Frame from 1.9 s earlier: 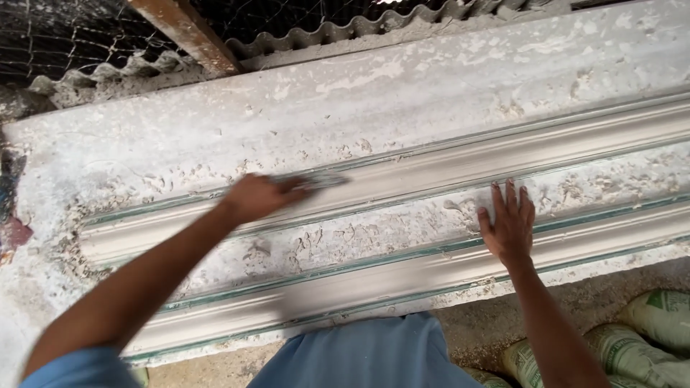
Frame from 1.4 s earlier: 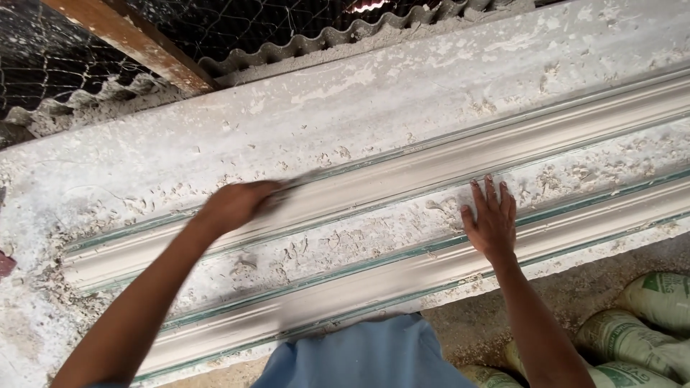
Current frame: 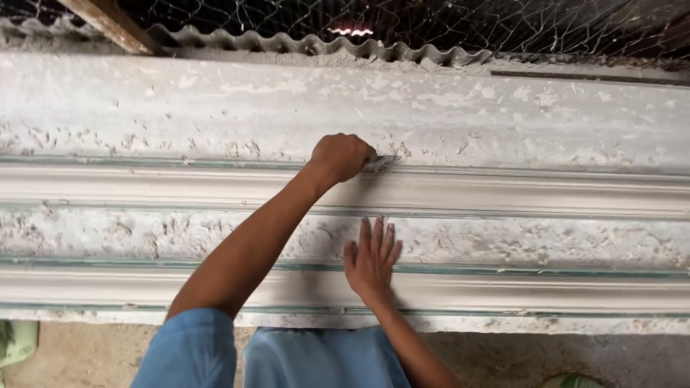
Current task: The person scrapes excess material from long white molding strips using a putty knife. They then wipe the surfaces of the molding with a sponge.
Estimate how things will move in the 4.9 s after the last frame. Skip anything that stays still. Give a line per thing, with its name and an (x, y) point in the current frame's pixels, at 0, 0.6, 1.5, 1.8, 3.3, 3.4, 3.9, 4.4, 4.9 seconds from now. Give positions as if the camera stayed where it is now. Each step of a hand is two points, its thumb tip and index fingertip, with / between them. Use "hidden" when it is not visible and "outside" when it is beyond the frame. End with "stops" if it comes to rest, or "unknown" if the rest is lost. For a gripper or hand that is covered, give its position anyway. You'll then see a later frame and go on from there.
putty knife with purple handle: (374, 164) (367, 181) (500, 175) (370, 180) (446, 177) (380, 168) (570, 173) (450, 168) (662, 181)
left hand: (362, 162)/(366, 162) (339, 188)/(367, 191) (481, 187)/(494, 177) (328, 184)/(354, 183) (426, 183)/(437, 180) (371, 176)/(377, 167) (550, 187)/(560, 179) (431, 179)/(435, 166) (634, 193)/(650, 181)
right hand: (348, 245)/(363, 220) (485, 238)/(504, 216) (492, 236)/(508, 215) (486, 238)/(503, 217) (577, 243)/(587, 221) (575, 243)/(588, 220) (578, 243)/(593, 222) (575, 244)/(593, 220) (622, 250)/(633, 228)

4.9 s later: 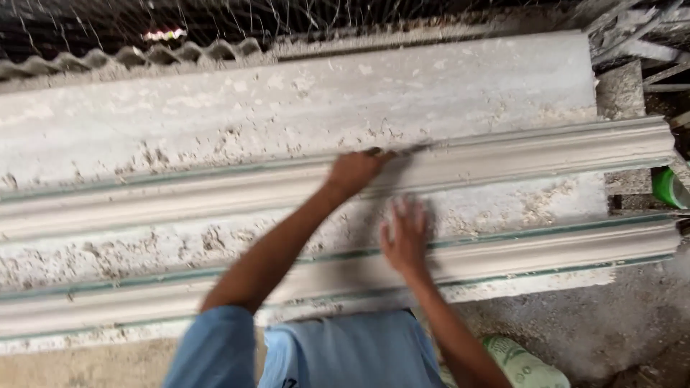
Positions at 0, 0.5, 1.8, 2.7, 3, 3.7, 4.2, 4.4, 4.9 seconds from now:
putty knife with purple handle: (401, 152) (225, 185) (406, 151) (490, 144) (396, 146) (472, 137) (474, 139) (424, 152) (435, 155)
left hand: (377, 168)/(394, 153) (182, 195)/(220, 190) (382, 169)/(396, 158) (471, 151)/(479, 147) (383, 162)/(381, 152) (454, 154)/(463, 142) (459, 149)/(463, 140) (398, 162)/(414, 159) (402, 163)/(423, 163)
right hand: (383, 225)/(391, 202) (463, 215)/(476, 193) (462, 213)/(475, 192) (473, 216)/(482, 191) (586, 199)/(598, 177) (580, 195)/(588, 176) stops

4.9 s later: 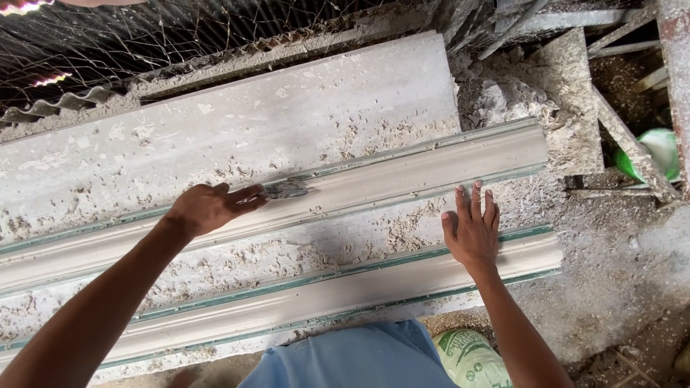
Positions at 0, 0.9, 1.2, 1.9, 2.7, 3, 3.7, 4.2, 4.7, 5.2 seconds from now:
putty knife with purple handle: (274, 192) (303, 183) (339, 176) (351, 173) (358, 161) (357, 159) (395, 147) (373, 152) (365, 152) (453, 134)
left hand: (233, 208)/(259, 204) (265, 204)/(288, 198) (303, 195)/(325, 188) (318, 191)/(339, 184) (342, 174)/(347, 167) (340, 175)/(349, 166) (378, 156)/(385, 148) (357, 164)/(361, 155) (346, 170)/(355, 155) (432, 148)/(441, 142)

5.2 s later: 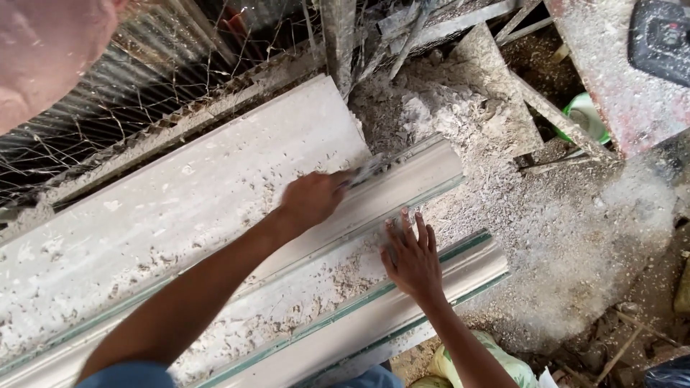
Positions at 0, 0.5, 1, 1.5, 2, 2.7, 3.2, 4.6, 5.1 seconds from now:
putty knife with purple handle: (360, 174) (428, 141) (267, 238) (278, 219) (348, 190) (276, 277) (271, 276) (333, 261) (335, 253)
left hand: (342, 193)/(353, 182) (411, 162)/(419, 155) (239, 263)/(252, 250) (258, 245)/(263, 235) (330, 214)/(337, 206) (255, 304)/(264, 288) (251, 308)/(257, 295) (310, 282)/(325, 274) (305, 283)/(323, 272)
right hand: (381, 250)/(385, 222) (384, 247)/(387, 222) (384, 249)/(386, 222) (385, 247)/(388, 222) (384, 248)/(387, 221) (386, 248)/(388, 220) (432, 251)/(444, 224) (422, 248)/(433, 226) (422, 249)/(433, 229)

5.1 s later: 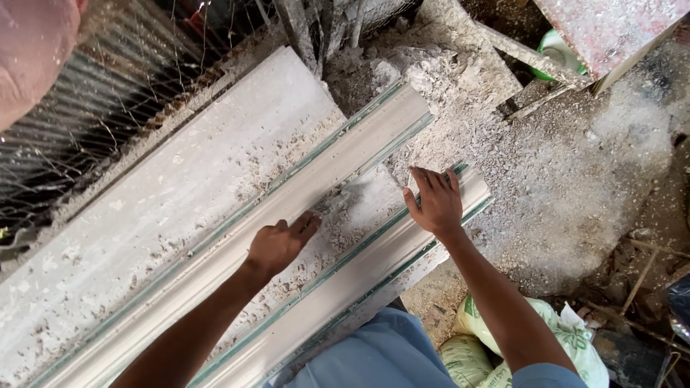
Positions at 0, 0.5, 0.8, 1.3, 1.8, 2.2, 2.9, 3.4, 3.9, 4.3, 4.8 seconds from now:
putty knife with purple handle: (323, 205) (346, 180) (301, 215) (344, 181) (434, 107) (349, 189) (239, 308) outside outside outside outside
left hand: (300, 237)/(315, 223) (332, 205)/(343, 188) (289, 239)/(289, 227) (332, 205)/(335, 192) (425, 126)/(429, 118) (334, 211)/(343, 202) (252, 336)/(241, 317) outside outside outside outside
right hand: (404, 188)/(411, 168) (405, 187)/(414, 167) (407, 188)/(413, 169) (408, 188)/(416, 169) (411, 188)/(415, 172) (407, 190)/(413, 174) (412, 188)/(408, 175) outside outside outside outside

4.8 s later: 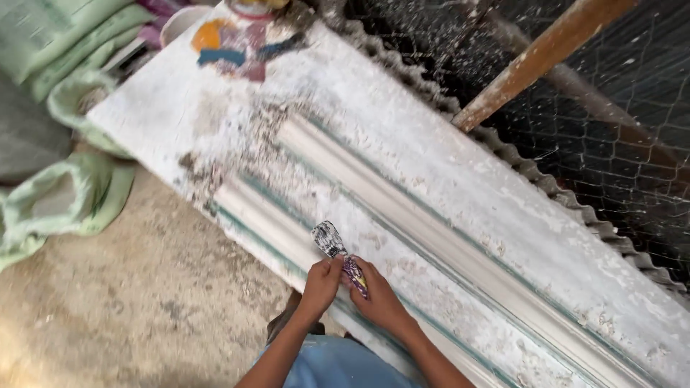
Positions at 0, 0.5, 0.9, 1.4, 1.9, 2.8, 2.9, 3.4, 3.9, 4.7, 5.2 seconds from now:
putty knife with purple handle: (337, 254) (327, 193) (336, 188) (304, 157) (283, 152) (271, 117) (286, 127) (375, 197) (308, 162) (364, 186) (471, 275)
left hand: (340, 255)/(347, 281) (310, 189)/(318, 179) (318, 191)/(327, 184) (288, 150)/(277, 131) (274, 172)/(266, 177) (248, 107)/(253, 110) (265, 118)/(269, 121) (358, 192)/(367, 197) (270, 138)/(291, 156) (348, 180)/(350, 181) (458, 271)/(464, 274)
right hand: (352, 287)/(352, 257) (329, 203)/(332, 192) (340, 196)/(342, 190) (306, 166)/(316, 163) (349, 244)/(356, 231) (416, 297)/(424, 295) (417, 295)/(423, 295) (416, 296)/(424, 294) (414, 292)/(422, 292) (415, 292)/(418, 291) (420, 294)/(424, 294)

